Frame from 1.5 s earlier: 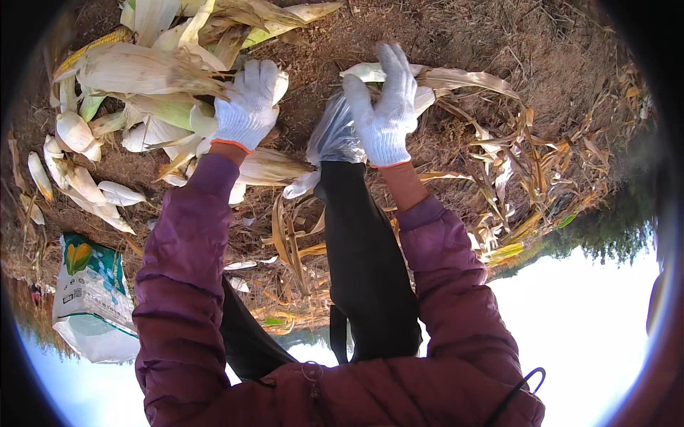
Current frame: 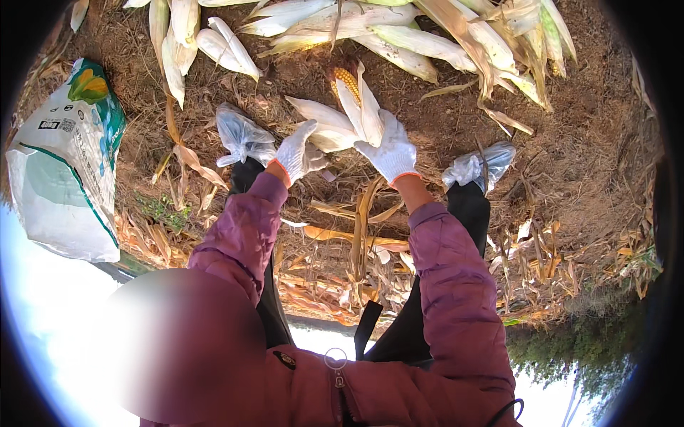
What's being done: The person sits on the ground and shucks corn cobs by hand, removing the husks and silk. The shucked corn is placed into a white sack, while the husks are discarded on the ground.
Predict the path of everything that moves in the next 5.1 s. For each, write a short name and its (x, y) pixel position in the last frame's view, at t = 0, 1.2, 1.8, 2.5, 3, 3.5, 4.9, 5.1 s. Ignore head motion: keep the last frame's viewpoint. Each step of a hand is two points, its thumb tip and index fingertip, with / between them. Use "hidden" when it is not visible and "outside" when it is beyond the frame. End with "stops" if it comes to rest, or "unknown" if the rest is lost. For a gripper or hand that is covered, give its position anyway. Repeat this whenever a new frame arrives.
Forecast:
folding stool with dark woven seat: hidden hidden hidden (381, 315) (381, 315) (381, 315) (355, 337) (370, 353)
corn cob with exposed yellow tip: (358, 104) outside stops
left hand: (314, 124)/(317, 132) (188, 188)/(192, 168) (187, 253)/(189, 236) (326, 314)/(332, 293) (302, 313)/(305, 291) (313, 315)/(315, 304) (267, 287)/(267, 279) (229, 285)/(227, 274)
right hand: (361, 144)/(384, 112) (462, 292)/(475, 277) (392, 330)/(401, 325) (241, 308)/(243, 302) (282, 320)/(284, 314) (347, 313)/(344, 304) (345, 348)/(341, 347) (358, 366)/(354, 365)

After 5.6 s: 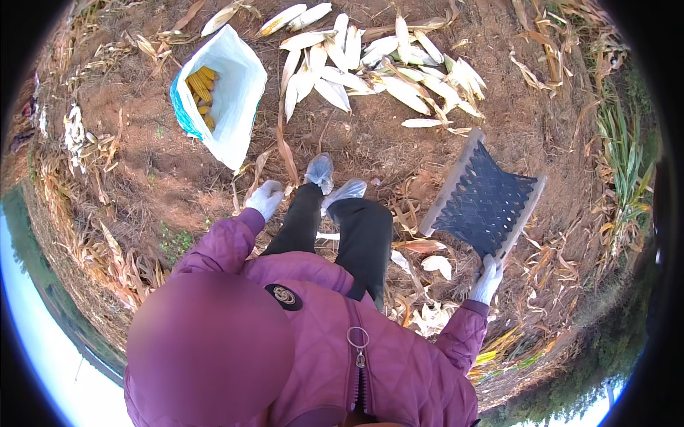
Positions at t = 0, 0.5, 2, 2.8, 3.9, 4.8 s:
folding stool with dark woven seat: (484, 200) (352, 103) (310, 158) (318, 142) (309, 144) (309, 144)
left hand: (280, 193)/(278, 185) (257, 143)/(246, 134) (293, 172)/(300, 165) (341, 98)/(343, 89) (286, 42)/(283, 32) (296, 106)/(288, 104)
right hand: (488, 255)/(491, 253) (403, 135)/(408, 127) (331, 177)/(331, 176) (333, 165)/(336, 159) (324, 117)/(329, 105) (354, 84)/(355, 71)

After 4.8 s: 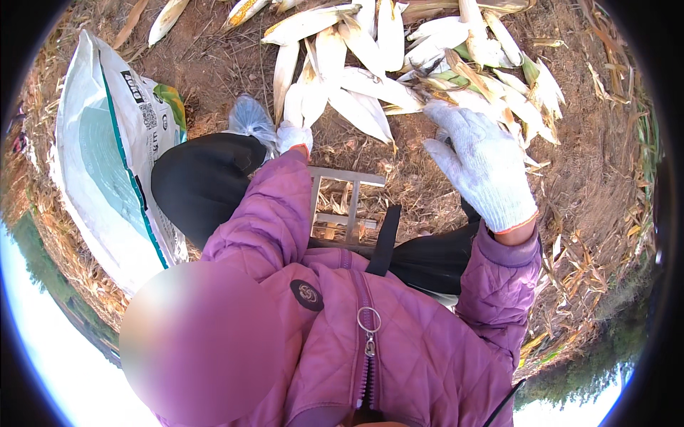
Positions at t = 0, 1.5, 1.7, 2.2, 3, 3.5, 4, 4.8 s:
left hand: (303, 130)/(289, 127) (213, 16)/(199, 11) (204, 11)/(188, 4) (194, 3)/outside (202, 11)/(198, 3) (198, 2)/outside outside (205, 28)/(206, 27)
right hand: (439, 143)/(440, 112) (396, 127)/(392, 96) (391, 120)/(385, 88) (379, 107)/(377, 83) (373, 113)/(368, 87) (370, 113)/(367, 90) (369, 111)/(366, 89) (368, 107)/(365, 81)

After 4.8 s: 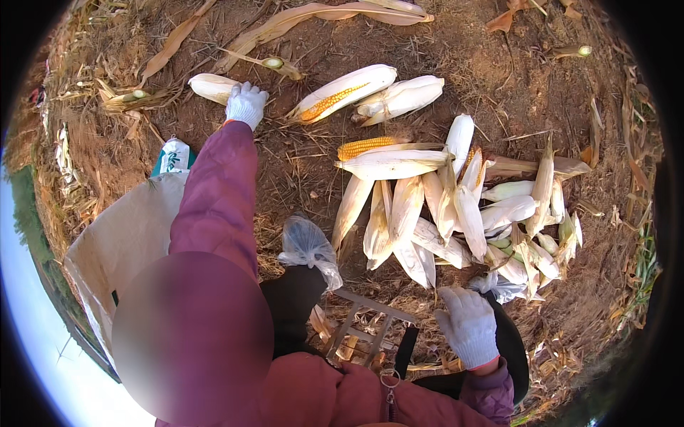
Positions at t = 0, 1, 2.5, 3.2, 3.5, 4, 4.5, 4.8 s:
large corn cob in pale husk: (221, 91) (526, 405) (553, 330) (567, 301) (573, 320) (577, 323) (560, 325) (555, 311)
bunch of pale corn husks: hidden hidden (521, 333) (501, 342) (527, 346) (481, 350) (463, 357) (471, 347)
left hand: (261, 101)/(261, 97) (545, 415)/(563, 384) (542, 333)/(547, 270) (539, 313)/(556, 228) (538, 332)/(564, 254) (542, 321)/(571, 289) (539, 313)/(552, 282) (544, 306)/(543, 269)
right hand: (442, 313)/(448, 291) (487, 376)/(555, 340) (583, 304)/(579, 290) (543, 328)/(567, 303) (609, 356)/(624, 349) (543, 316)/(560, 264) (541, 316)/(559, 264) (520, 304)/(559, 266)

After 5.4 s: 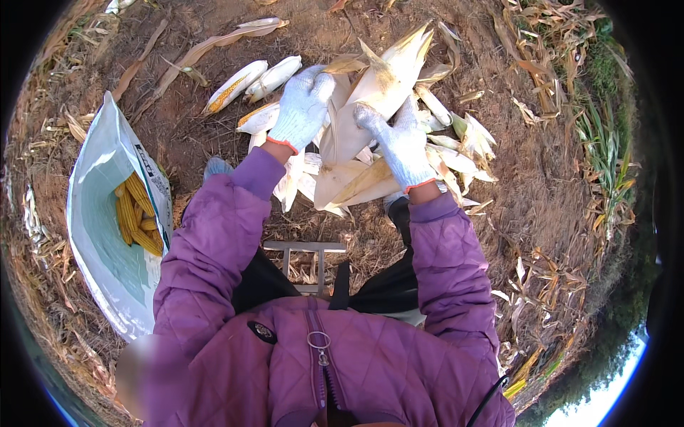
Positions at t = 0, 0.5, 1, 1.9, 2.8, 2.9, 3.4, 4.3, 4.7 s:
large corn cob in pale husk: (379, 94) (423, 101) (461, 98) (341, 108) (336, 155) (327, 146) (349, 170) (364, 182) (351, 198)
bunch of pale corn husks: (351, 176) (343, 132) (380, 102) (292, 57) (403, 97) (397, 90) (435, 93) (470, 78) (438, 77)
left hand: (329, 77)/(327, 69) (278, 67)/(285, 63) (357, 116)/(369, 132) (338, 83)/(331, 62) (346, 123)/(355, 121) (340, 108)/(354, 114) (357, 154)/(361, 126) (372, 166)/(380, 157) (372, 174)/(387, 169)
right hand: (359, 111)/(384, 91) (436, 91)/(435, 87) (455, 96)/(453, 92) (365, 117)/(370, 106) (507, 96)/(485, 79) (492, 96)/(466, 84) (423, 90)/(410, 79) (458, 71)/(442, 73) (413, 70)/(413, 67)

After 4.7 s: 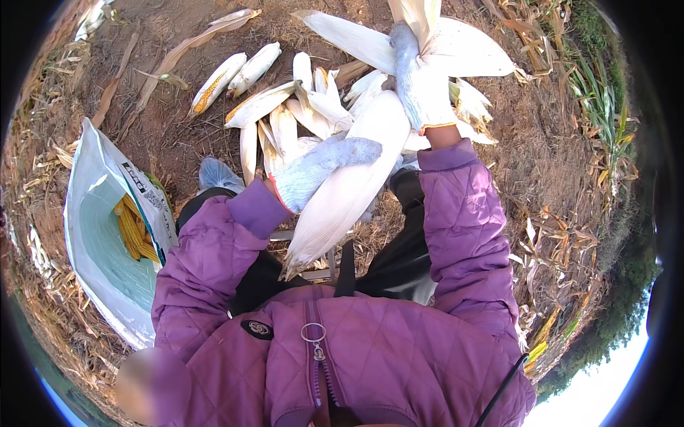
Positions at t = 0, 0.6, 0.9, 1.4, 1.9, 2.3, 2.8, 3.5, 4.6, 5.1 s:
large corn cob in pale husk: (348, 179) (345, 157) (321, 107) (309, 93) (298, 74) (301, 96) (285, 112) (318, 157) (349, 216) (380, 230)
bunch of pale corn husks: (422, 43) (508, 54) (508, 192) hidden hidden hidden hidden hidden (391, 305) (391, 305)
single long white husk leaf: hidden hidden hidden hidden hidden (351, 63) (395, 41) (448, 88) (393, 313) (393, 313)
left hand: (367, 151)/(382, 144) (365, 131)/(354, 116) (298, 56)/(327, 56) (282, 49)/(319, 43) (264, 44)/(290, 34) (273, 46)/(300, 41) (280, 60)/(306, 54) (334, 137)/(330, 117) (400, 179)/(382, 142) (439, 184)/(431, 155)
right hand: (395, 39)/(395, 36) (479, 46)/(478, 43) (475, 211)/(485, 209) (497, 200)/(504, 188) (322, 111)/(332, 82) (381, 84)/(375, 71) (445, 62)/(439, 55) (497, 84)/(498, 77) (438, 304)/(433, 297) (464, 321)/(478, 328)

